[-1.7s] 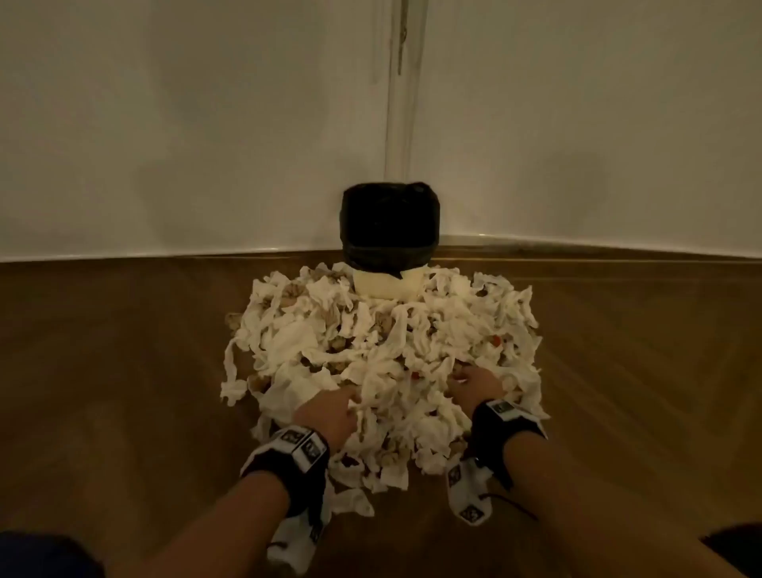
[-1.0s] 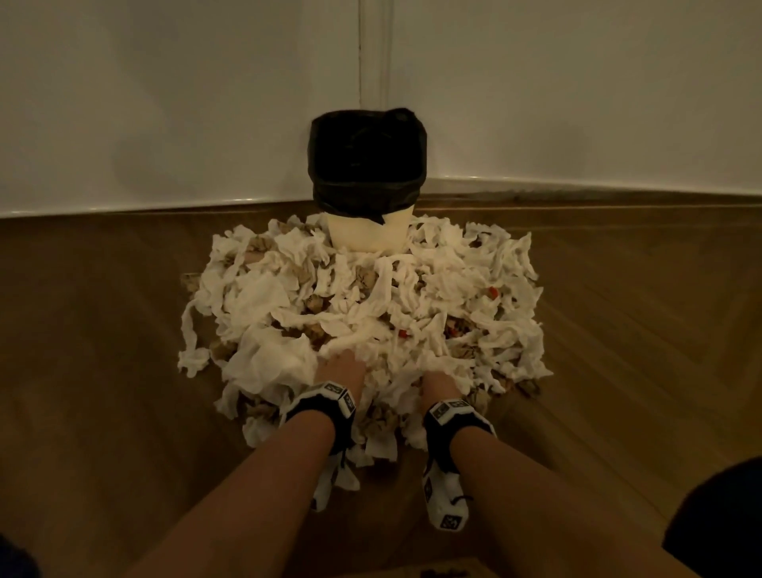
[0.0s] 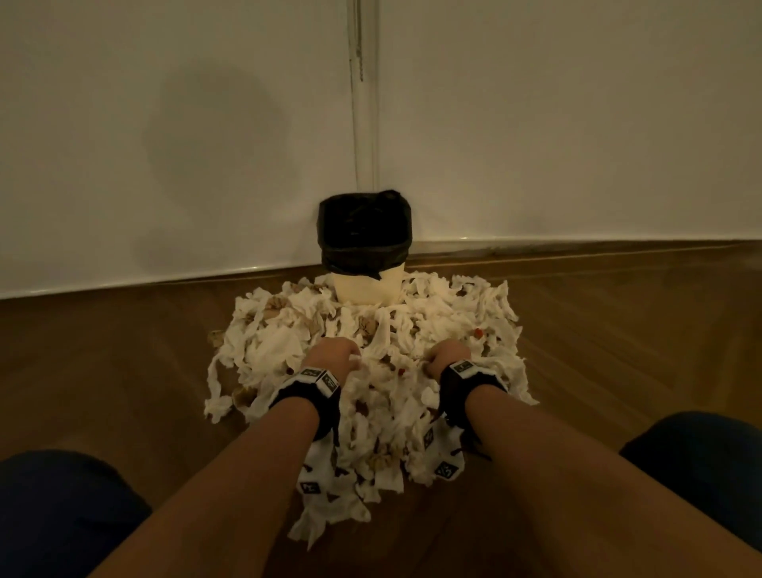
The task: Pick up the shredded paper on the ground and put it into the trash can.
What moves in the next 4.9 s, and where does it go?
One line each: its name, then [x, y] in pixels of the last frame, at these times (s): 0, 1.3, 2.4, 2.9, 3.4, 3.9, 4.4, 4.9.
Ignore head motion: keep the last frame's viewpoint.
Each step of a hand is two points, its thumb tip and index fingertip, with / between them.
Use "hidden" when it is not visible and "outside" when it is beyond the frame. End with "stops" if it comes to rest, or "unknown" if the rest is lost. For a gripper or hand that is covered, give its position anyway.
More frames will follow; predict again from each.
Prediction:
long white paper strip: [355, 361] [358, 174] hidden hidden hidden hidden hidden hidden
small white paper shred: [420, 362] [391, 186] hidden hidden hidden hidden hidden hidden
small white paper scrap: hidden hidden hidden hidden hidden [382, 371] [358, 307] [344, 184]
crumpled white paper wad: hidden hidden hidden hidden [428, 395] [426, 377] [412, 308] [392, 167]
left hand: [359, 358]/[355, 352] [352, 157]/[349, 153] [399, 390]/[404, 390] [399, 405]/[403, 388] [386, 397]/[385, 398] [386, 375]/[384, 366] [362, 304]/[354, 303] [340, 187]/[338, 183]
right hand: [425, 362]/[427, 364] [400, 186]/[400, 185] [453, 387]/[451, 389] [431, 419]/[430, 397] [442, 394]/[441, 394] [439, 380]/[438, 372] [420, 299]/[413, 288] [395, 159]/[388, 158]

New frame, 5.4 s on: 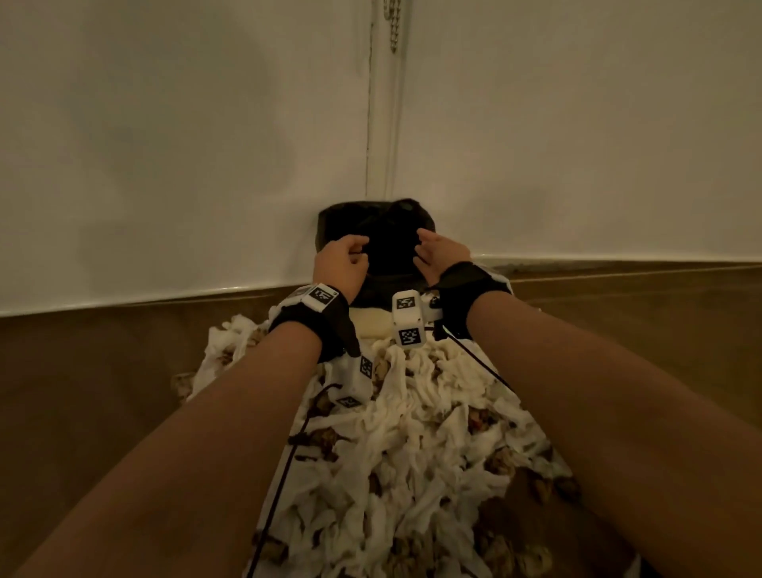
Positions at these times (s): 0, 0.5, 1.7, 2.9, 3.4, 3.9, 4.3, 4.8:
crumpled brown paper ball: hidden hidden hidden [466, 449] [449, 386] [358, 257] [352, 247] hidden
bunch of brown paper scraps: hidden hidden hidden [518, 462] [528, 431] [443, 282] [400, 254] hidden
left hand: [362, 253]/[365, 235] [442, 368]/[452, 369] [505, 535]/[502, 500] [478, 452]/[474, 446] [467, 391]/[454, 371] [374, 263]/[370, 240] [365, 267]/[336, 229] [411, 322]/[422, 316]
right hand: [430, 227]/[439, 222] [514, 384]/[508, 383] [493, 500]/[491, 517] [506, 456]/[520, 458] [534, 396]/[524, 399] [455, 251]/[450, 268] [406, 238]/[427, 223] [494, 358]/[481, 338]

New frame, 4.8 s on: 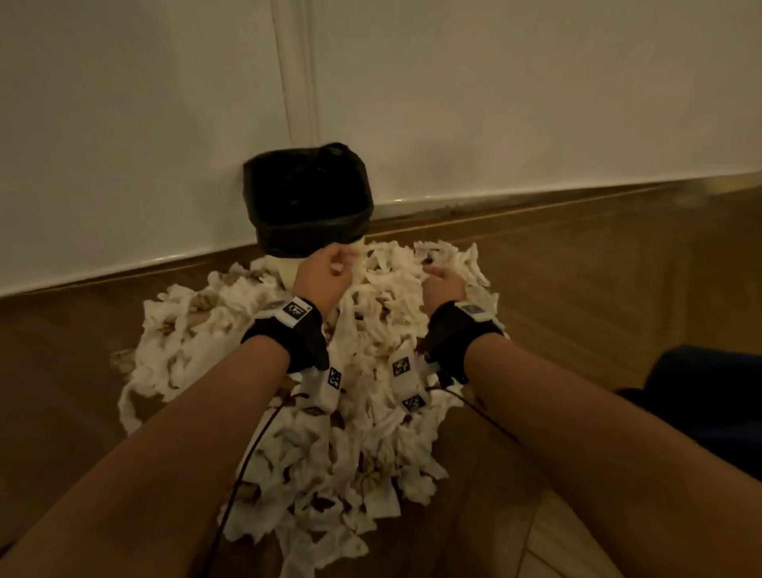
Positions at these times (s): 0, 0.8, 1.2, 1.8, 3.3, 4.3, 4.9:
folded white paper scrap: hidden hidden hidden [385, 372] [343, 199] hidden hidden
thin white paper scrap: hidden hidden hidden [477, 400] [393, 220] hidden hidden
left hand: [349, 262]/[359, 255] [403, 408]/[404, 400] [384, 350]/[405, 358] [395, 355]/[381, 385] [325, 177]/[336, 179] [318, 225]/[334, 223] [433, 476]/[433, 454]
right hand: [431, 287]/[419, 272] [435, 391]/[446, 383] [428, 401]/[433, 403] [471, 389]/[451, 385] [394, 222]/[385, 216] [413, 257]/[402, 246] [453, 410]/[437, 402]

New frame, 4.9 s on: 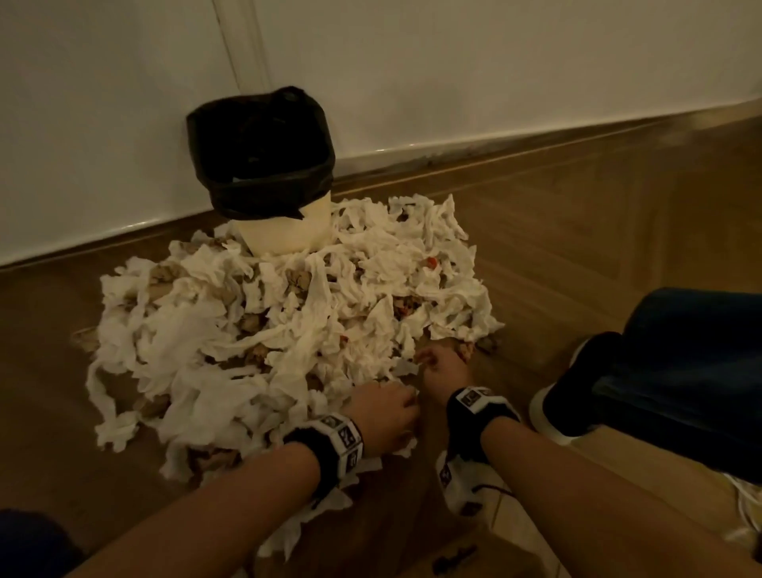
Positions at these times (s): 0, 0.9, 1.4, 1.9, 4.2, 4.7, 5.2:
small white paper clump: hidden hidden [377, 404] [385, 386] hidden hidden hidden
left hand: [411, 430]/[411, 409] [402, 433]/[422, 414] [398, 476]/[415, 435] [399, 420]/[404, 418] [275, 178]/[282, 178] [373, 428]/[388, 379] [375, 402]/[380, 379]
right hand: [431, 365]/[415, 359] [397, 382]/[392, 370] [421, 362]/[403, 343] [418, 341]/[418, 346] [388, 207]/[380, 207] [426, 331]/[422, 329] [407, 353]/[410, 340]

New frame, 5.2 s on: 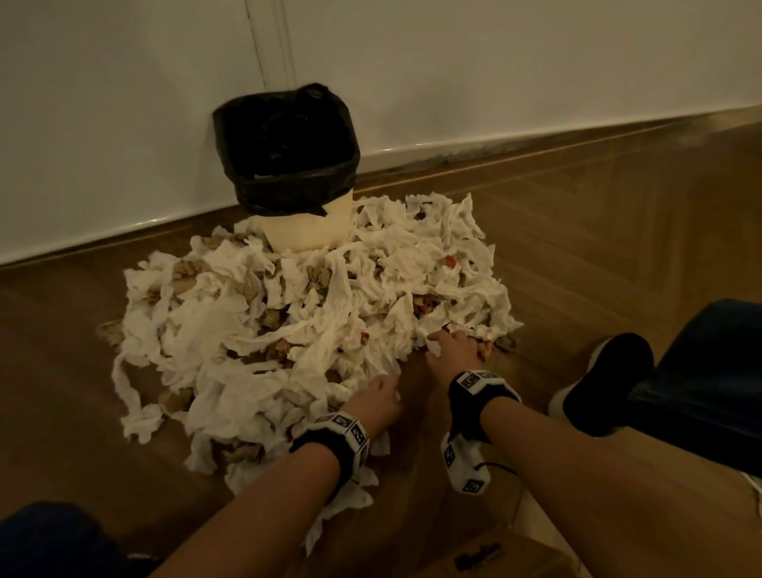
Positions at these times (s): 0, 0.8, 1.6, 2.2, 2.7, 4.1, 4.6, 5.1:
ragged white paper piece: hidden [392, 369] [350, 194] [280, 97] [285, 161] hidden hidden hidden
left hand: [397, 399]/[400, 376] [387, 375]/[393, 371] [321, 146]/[329, 144] [239, 81]/[230, 79] [247, 117]/[235, 117] [377, 399]/[378, 388] [381, 378]/[383, 373] [372, 358]/[373, 346]
right hand: [428, 351]/[429, 338] [432, 354]/[426, 358] [392, 240]/[401, 218] [318, 80]/[331, 85] [345, 141]/[342, 136] [413, 350]/[412, 327] [398, 379]/[383, 332] [416, 367]/[407, 365]

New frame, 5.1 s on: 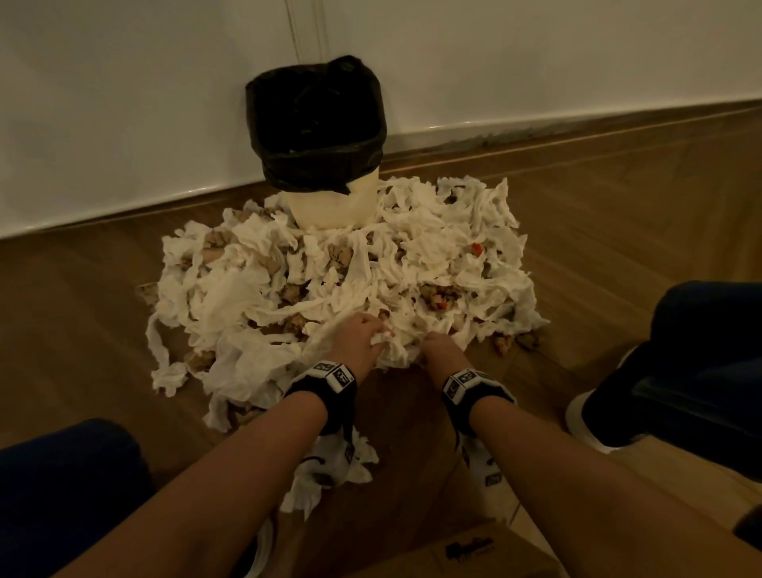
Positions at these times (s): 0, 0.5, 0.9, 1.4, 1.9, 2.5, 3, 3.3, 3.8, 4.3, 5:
twisted white paper piece: [386, 343] [384, 340] [378, 314] [361, 281] [365, 229] [285, 121] [287, 62] [288, 84] [290, 137] stops
large white paper bunch: [419, 331] [427, 335] [420, 337] [446, 330] [466, 268] [410, 120] [335, 36] [333, 105] hidden hidden hidden
left hand: [384, 340]/[386, 328] [376, 336]/[390, 333] [357, 306]/[375, 304] [368, 281]/[358, 272] [350, 232]/[357, 217] [263, 98]/[255, 94] [274, 64]/[256, 60] [279, 100]/[264, 92] [291, 146]/[299, 140] [381, 332]/[377, 332] [369, 356]/[371, 340]
right hand: [428, 354]/[420, 351] [419, 362]/[411, 353] [428, 343]/[426, 335] [452, 328]/[442, 313] [469, 278]/[462, 263] [423, 133]/[412, 122] [347, 33]/[352, 21] [350, 97]/[345, 85] [392, 161]/[382, 145] [435, 321]/[438, 315] [430, 348]/[424, 333]

